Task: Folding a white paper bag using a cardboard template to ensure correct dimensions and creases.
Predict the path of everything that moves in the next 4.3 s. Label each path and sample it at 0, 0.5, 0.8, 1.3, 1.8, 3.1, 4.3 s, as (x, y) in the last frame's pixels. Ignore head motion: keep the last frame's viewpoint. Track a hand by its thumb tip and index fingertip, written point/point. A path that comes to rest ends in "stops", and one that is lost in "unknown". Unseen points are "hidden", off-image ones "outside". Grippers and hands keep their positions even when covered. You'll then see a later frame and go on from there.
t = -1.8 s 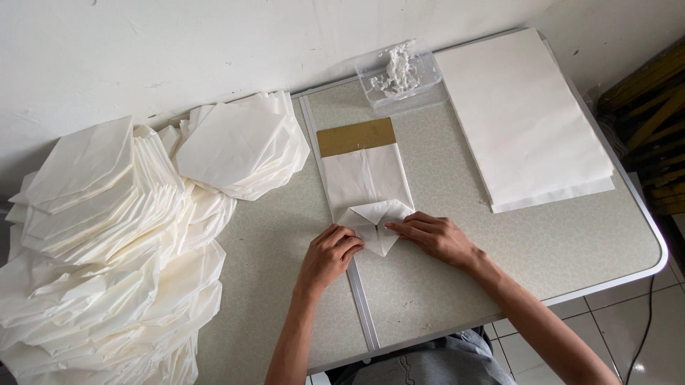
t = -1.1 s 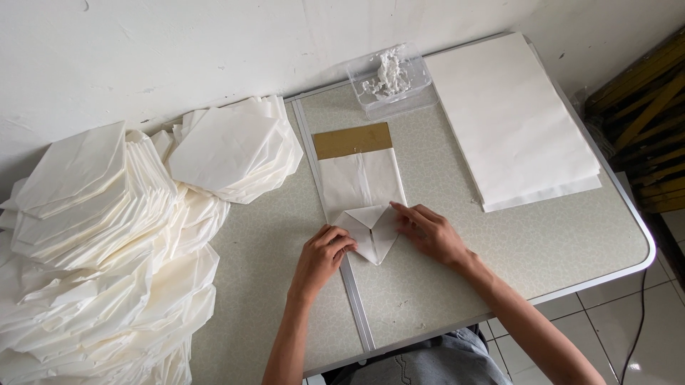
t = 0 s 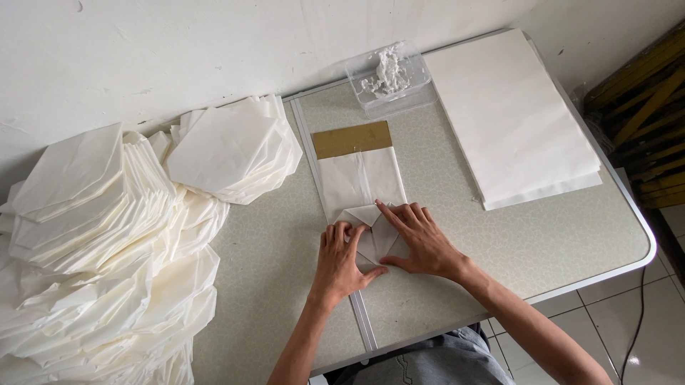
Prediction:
left hand: (387, 273)/(368, 230) (374, 264)/(366, 254) (364, 258)/(359, 252) (357, 244)/(357, 244) (359, 252)/(351, 250) (360, 245)/(354, 245) (351, 248)/(354, 239)
right hand: (378, 264)/(376, 203) (390, 257)/(377, 252) (393, 249)/(378, 243) (392, 239)/(380, 227) (394, 238)/(382, 221) (386, 235)/(384, 201) (393, 236)/(382, 222)

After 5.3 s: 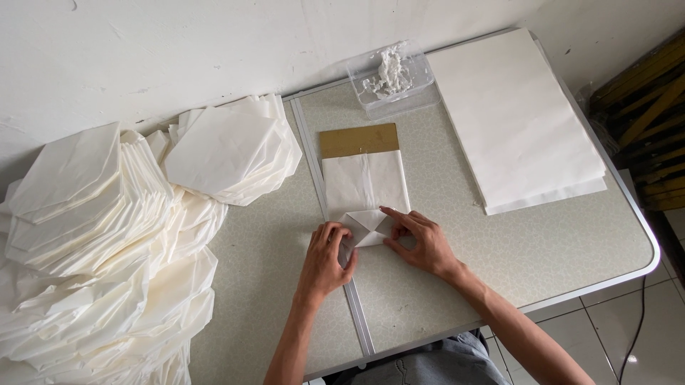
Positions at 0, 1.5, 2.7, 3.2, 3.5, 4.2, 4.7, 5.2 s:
left hand: (354, 251)/(350, 241) (346, 249)/(350, 241) (377, 231)/(374, 226) (375, 226)/(368, 227) (367, 250)/(359, 241) (363, 253)/(360, 247) stops
right hand: (386, 241)/(384, 209) (386, 236)/(384, 197) (385, 237)/(383, 199) (389, 236)/(379, 210) (387, 241)/(378, 215) (378, 251)/(375, 253) (376, 254)/(372, 243) (379, 260)/(376, 251)

